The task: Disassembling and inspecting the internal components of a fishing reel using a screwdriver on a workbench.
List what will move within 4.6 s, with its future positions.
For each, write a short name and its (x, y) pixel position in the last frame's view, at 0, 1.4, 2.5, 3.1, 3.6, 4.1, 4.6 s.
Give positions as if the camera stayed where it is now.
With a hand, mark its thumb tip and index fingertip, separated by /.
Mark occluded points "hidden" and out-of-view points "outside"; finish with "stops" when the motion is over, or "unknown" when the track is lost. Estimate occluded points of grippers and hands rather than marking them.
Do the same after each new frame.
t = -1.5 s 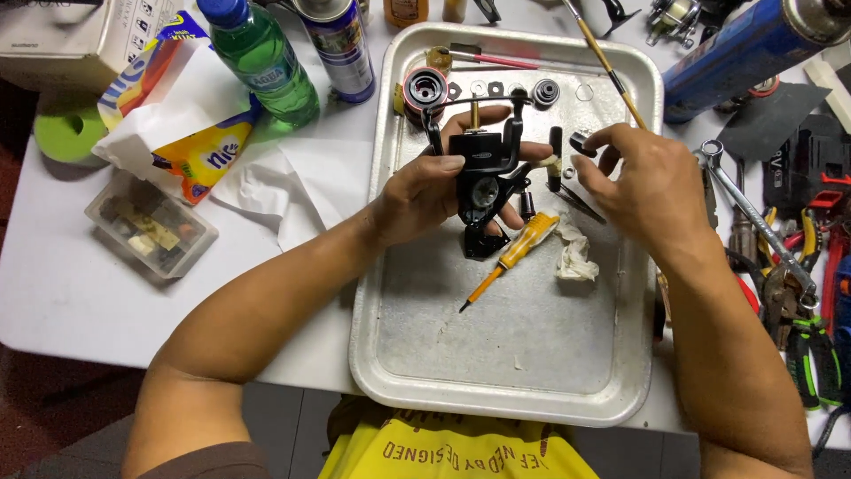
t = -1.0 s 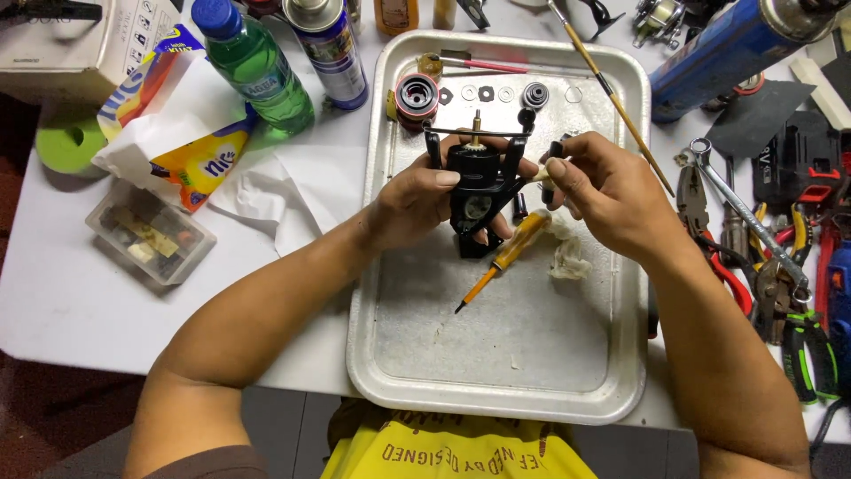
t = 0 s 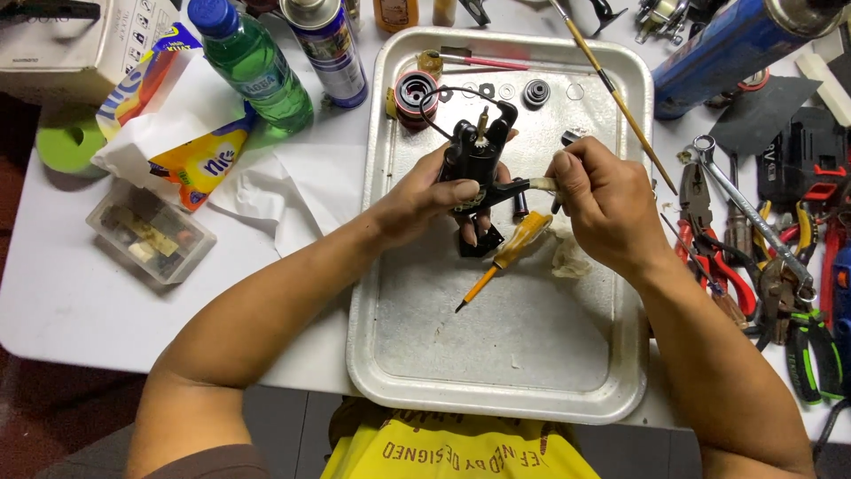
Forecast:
black spinning fishing reel: (471, 173) (472, 184) (492, 220) (492, 221) (439, 162) (360, 105) (361, 105)
thin metal reel shaft with brass tip: (483, 125) (493, 141) (530, 190) (582, 157) (605, 132) (427, 197) (421, 204)
left hand: (476, 190)/(503, 166) (494, 198)/(502, 166) (505, 245)/(521, 206) (505, 249)/(516, 213) (438, 183)/(470, 144) (357, 114)/(389, 55) (364, 118)/(396, 63)
right hand: (559, 154)/(549, 178) (575, 140)/(573, 130) (547, 170)/(552, 168) (643, 113)/(639, 117) (672, 88)/(665, 100) (431, 151)/(439, 165) (428, 152)/(437, 144)

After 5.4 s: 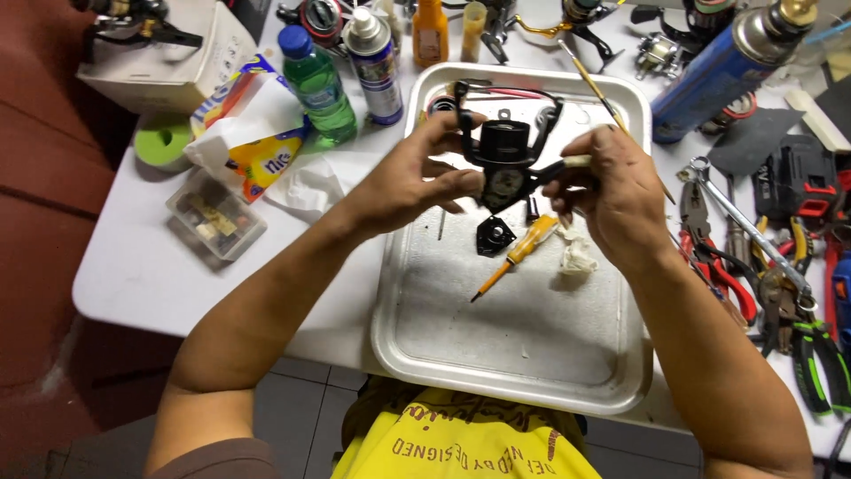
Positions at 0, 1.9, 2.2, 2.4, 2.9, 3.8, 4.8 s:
black spinning fishing reel: (505, 160) (528, 171) (526, 173) (526, 178) (541, 170) (534, 171) (542, 168)
white tissue sheet: (246, 122) (67, 428) hidden hidden hidden hidden hidden
yellow and purple tissue pack: (255, 141) (255, 141) (255, 141) (255, 141) (255, 141) (259, 128) (166, 231)
left hand: (478, 173)/(478, 118) outside/(9, 387) unknown
right hand: (591, 131)/(566, 149) (612, 143)/(583, 165) (613, 146)/(583, 168) (617, 149)/(584, 171) (632, 147)/(599, 167) (625, 145)/(592, 166) (635, 142)/(601, 163)

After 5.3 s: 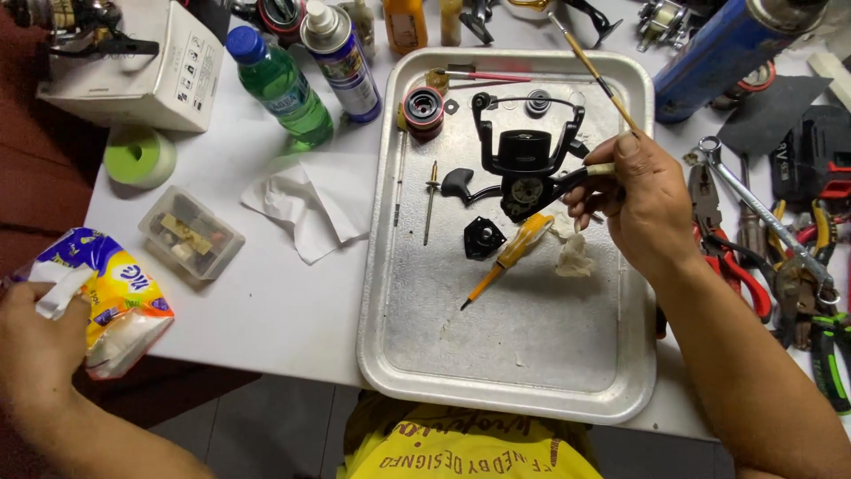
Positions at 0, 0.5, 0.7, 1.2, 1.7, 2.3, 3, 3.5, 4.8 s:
black spinning fishing reel: (527, 168) (533, 160) (537, 157) (530, 148) (534, 187) (529, 204) (519, 187) (521, 191) (498, 140)
yellow and purple tissue pack: (106, 299) (145, 290) stops
left hand: (80, 300)/(55, 290) (165, 175)/(158, 170) (415, 116)/(397, 64) (532, 173)/(531, 115) (546, 210)/(551, 143) (536, 227)/(561, 168) (533, 219)/(549, 161) (535, 221)/(555, 159) (490, 132)/(501, 115)
right hand: (624, 139)/(590, 161) (633, 133)/(598, 156) (645, 133)/(605, 153) (630, 133)/(595, 149) (617, 149)/(592, 153) (598, 158)/(571, 158) (589, 154)/(579, 137) (586, 155)/(582, 123) (540, 240)/(526, 229)

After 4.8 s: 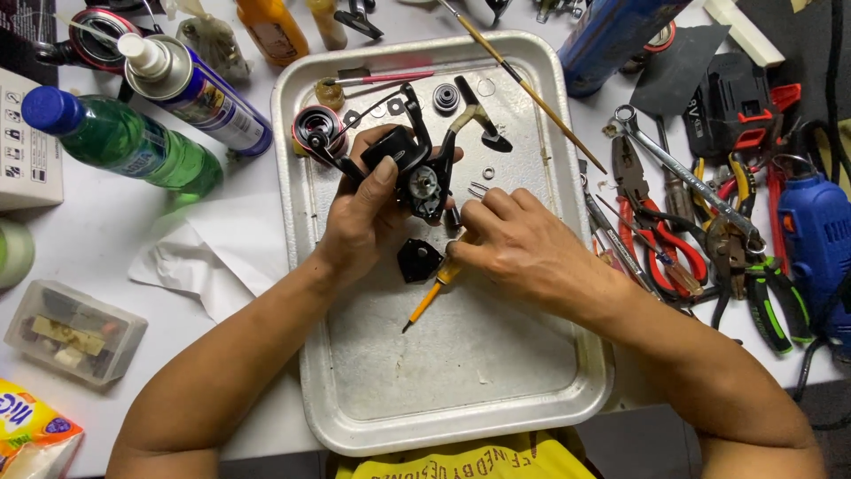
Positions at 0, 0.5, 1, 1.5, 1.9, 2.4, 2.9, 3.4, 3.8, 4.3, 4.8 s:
black spinning fishing reel: (406, 168) (406, 172) (432, 188) (444, 215) (452, 227) (447, 214) (452, 225) (441, 217) (443, 221) stops
yellow and white screwdriver: (444, 277) (481, 276) (513, 184) (537, 178) (589, 181) (605, 165) (611, 190) (609, 174) (571, 174) (576, 166) (565, 175)
left hand: (392, 164)/(403, 136) (430, 196)/(412, 135) (419, 185)/(438, 155) (453, 249)/(454, 187) (450, 261)/(468, 197) (454, 250)/(463, 186) (447, 261)/(468, 194) (437, 256)/(458, 192) stops
right hand: (479, 254)/(461, 246) (500, 284)/(498, 258) (516, 215)/(509, 189) (553, 210)/(554, 161) (619, 201)/(629, 151) (642, 175)/(664, 134) (637, 193)/(670, 140) (650, 144)/(682, 97) (597, 150)/(648, 111) (603, 145)/(646, 101) (585, 162)/(634, 115)

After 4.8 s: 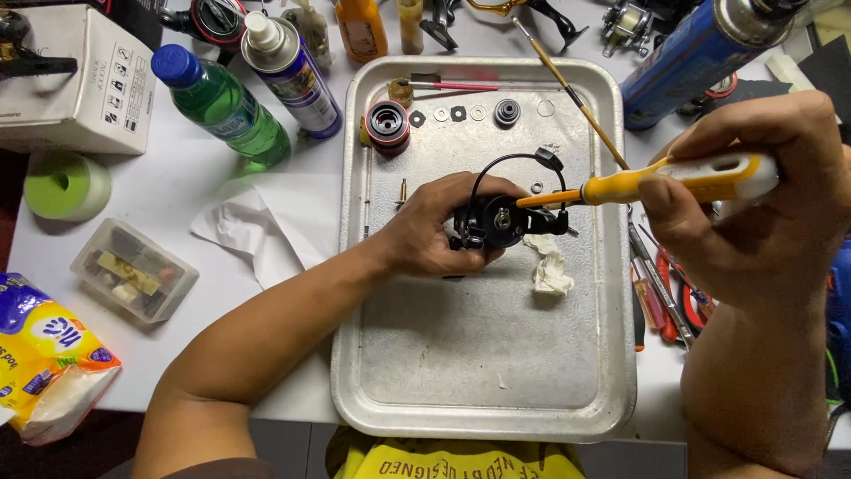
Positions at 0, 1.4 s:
yellow and white screwdriver: (633, 186) (620, 240)
right hand: (653, 177)/(707, 140) (640, 255)/(656, 223)

